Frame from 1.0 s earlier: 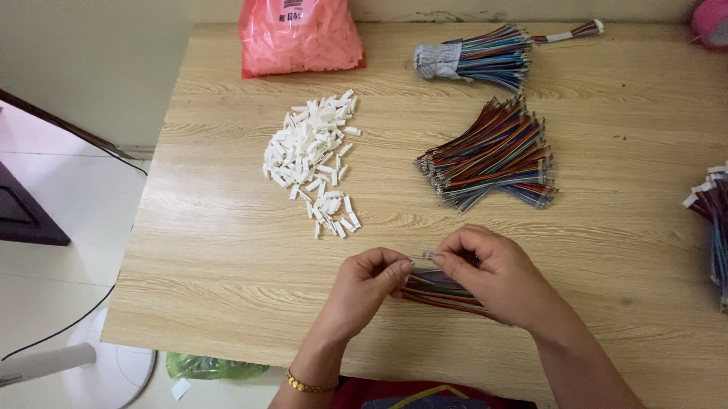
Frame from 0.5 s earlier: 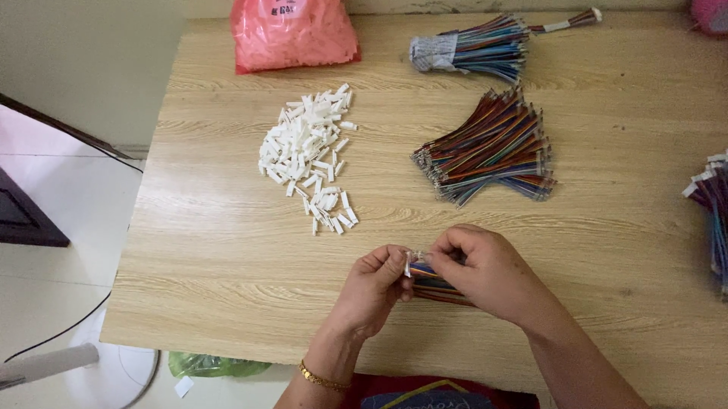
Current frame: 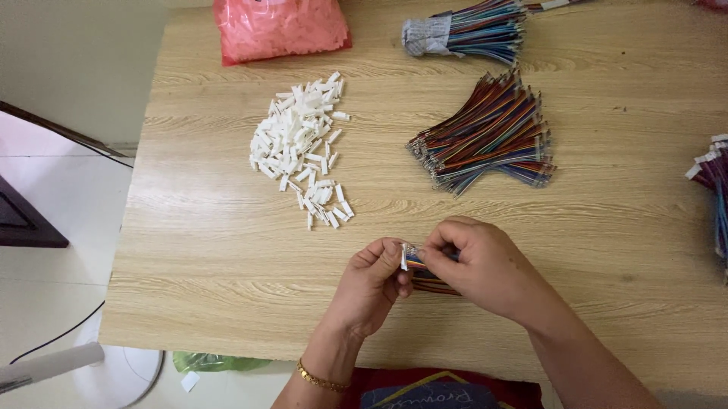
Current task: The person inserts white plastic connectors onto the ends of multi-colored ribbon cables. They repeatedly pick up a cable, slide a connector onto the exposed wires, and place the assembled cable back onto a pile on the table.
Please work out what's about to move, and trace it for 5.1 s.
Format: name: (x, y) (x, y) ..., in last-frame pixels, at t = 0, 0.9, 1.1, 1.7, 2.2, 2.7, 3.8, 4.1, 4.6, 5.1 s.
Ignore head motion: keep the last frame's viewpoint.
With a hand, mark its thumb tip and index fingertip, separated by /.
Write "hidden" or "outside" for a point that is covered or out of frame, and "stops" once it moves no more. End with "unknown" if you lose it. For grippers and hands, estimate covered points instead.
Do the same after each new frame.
left hand: (392, 242)/(406, 250) (394, 242)/(409, 253) (393, 242)/(410, 256) (397, 245)/(411, 262) (397, 246)/(410, 261) (397, 243)/(414, 258) (403, 246)/(418, 259) (401, 244)/(418, 259) (400, 245)/(415, 260) (406, 250)/(420, 257)

